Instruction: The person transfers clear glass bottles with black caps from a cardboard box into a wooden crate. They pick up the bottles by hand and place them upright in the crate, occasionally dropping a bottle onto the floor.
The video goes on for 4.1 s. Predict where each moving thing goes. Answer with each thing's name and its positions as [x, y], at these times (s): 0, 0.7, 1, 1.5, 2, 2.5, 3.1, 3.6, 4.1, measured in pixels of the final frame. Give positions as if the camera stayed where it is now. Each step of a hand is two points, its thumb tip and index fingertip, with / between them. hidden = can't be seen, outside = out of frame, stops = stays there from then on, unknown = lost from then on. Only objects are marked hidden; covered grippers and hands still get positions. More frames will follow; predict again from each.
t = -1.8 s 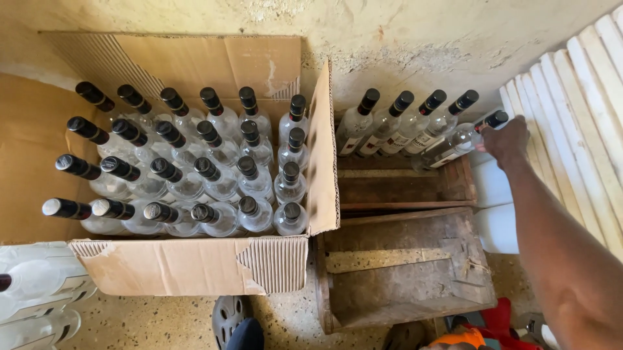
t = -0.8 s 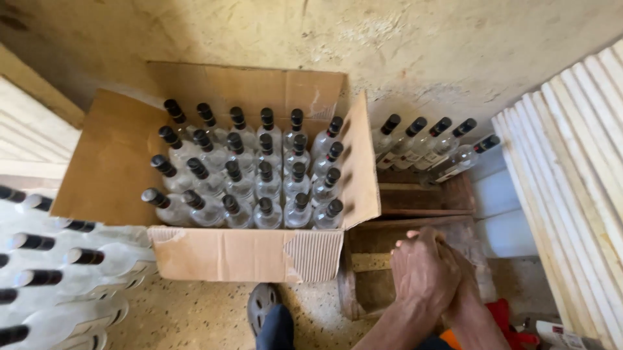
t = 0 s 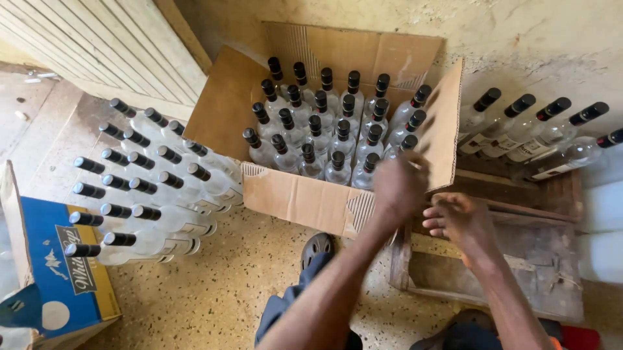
clear glass bottle with black cap: [181, 220] [169, 222] [180, 231] [313, 244] [527, 218] [579, 165] [528, 163] [526, 155] [530, 154]
left hand: [427, 169]/[431, 169] [149, 218]/[144, 201] [176, 229]/[171, 237] [302, 237]/[287, 229] [529, 213]/[511, 181] [553, 303]/[528, 289] [540, 309]/[526, 299] unknown
right hand: [442, 204]/[442, 201] [404, 217]/[406, 208] [399, 218]/[399, 211] [334, 260]/[346, 219] [535, 194]/[546, 211] outside [558, 140]/[583, 136] [556, 138]/[572, 135] [565, 145]/[586, 140]

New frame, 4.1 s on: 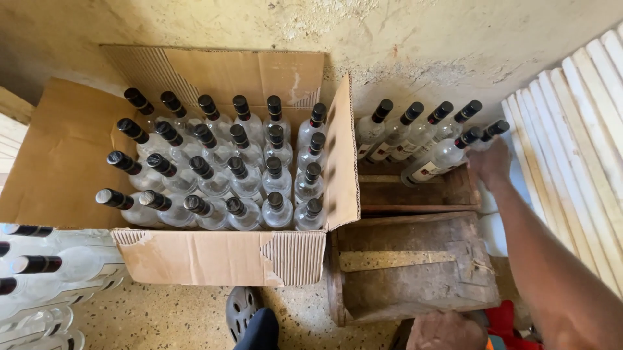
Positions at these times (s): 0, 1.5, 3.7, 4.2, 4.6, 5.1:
left hand: [467, 316]/[457, 332] [46, 267]/[50, 244] [435, 130]/[429, 128] [441, 136]/[429, 130] [440, 137]/[433, 130] [233, 177]/[240, 180]
right hand: [466, 151]/[482, 144] outside/[265, 338] unknown

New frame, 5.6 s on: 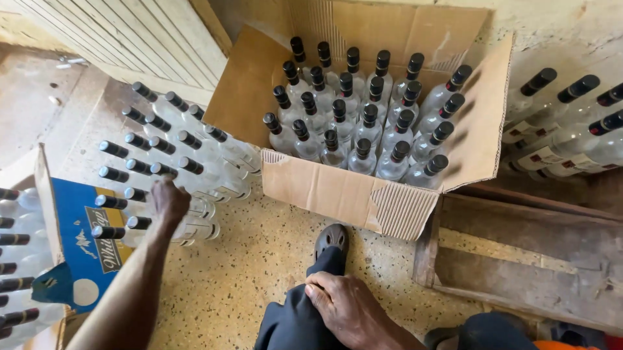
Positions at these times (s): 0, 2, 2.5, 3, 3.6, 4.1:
clear glass bottle with black cap: [214, 182] [535, 135] [532, 136] [550, 133] stops
left hand: [179, 192]/[176, 178] [555, 113]/[550, 104] [559, 108]/[554, 100] [507, 127]/[508, 124] [160, 223]/[168, 229] [162, 229]/[158, 232]

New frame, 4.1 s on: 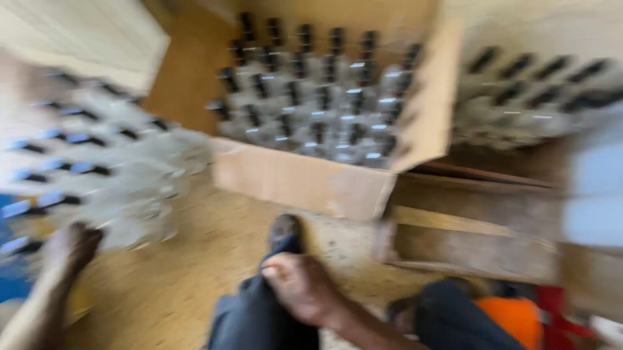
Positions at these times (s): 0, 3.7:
clear glass bottle with black cap: [122, 231] [464, 109]
left hand: [97, 241]/[93, 245] [451, 140]/[449, 121]
right hand: [266, 271]/[262, 275] outside/[263, 325]

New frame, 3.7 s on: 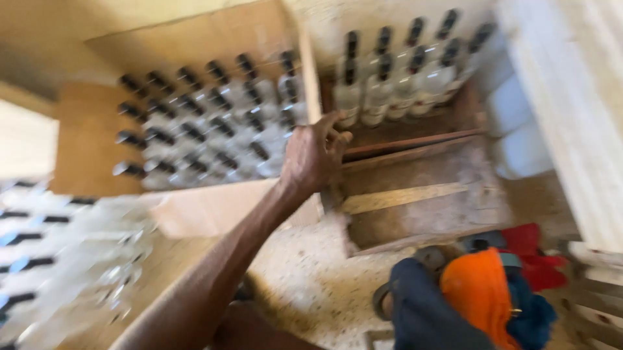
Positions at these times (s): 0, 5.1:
left hand: [344, 132]/[341, 114] [90, 209]/[78, 201]

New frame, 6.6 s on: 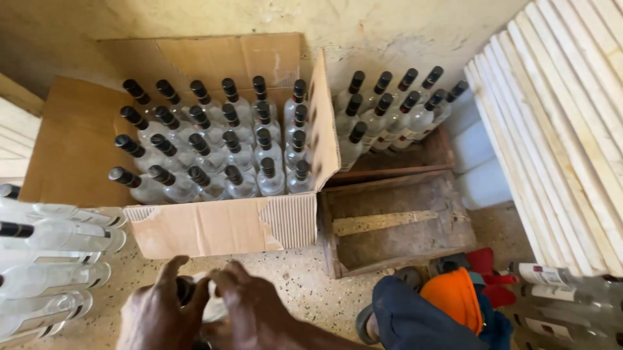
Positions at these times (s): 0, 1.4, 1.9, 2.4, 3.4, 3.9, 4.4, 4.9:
clear glass bottle with black cap: [206, 303] [385, 140] [374, 148] [375, 145] hidden hidden [340, 148] [340, 148]
clear glass bottle with black cap: outside outside outside outside outside [3, 314] [57, 324] [251, 291]
left hand: [210, 280]/[186, 259] [370, 325]/[364, 320] [377, 323]/[374, 308] [384, 308]/[383, 302] [76, 216]/[82, 227] outside [57, 316]/[49, 315] [235, 286]/[228, 283]
right hand: [199, 332]/[205, 280] [406, 128]/[406, 116] [392, 135]/[385, 125] [380, 138]/[386, 119] [285, 281]/[284, 262] [281, 281]/[280, 264] [258, 299]/[252, 282] [242, 285]/[249, 285]

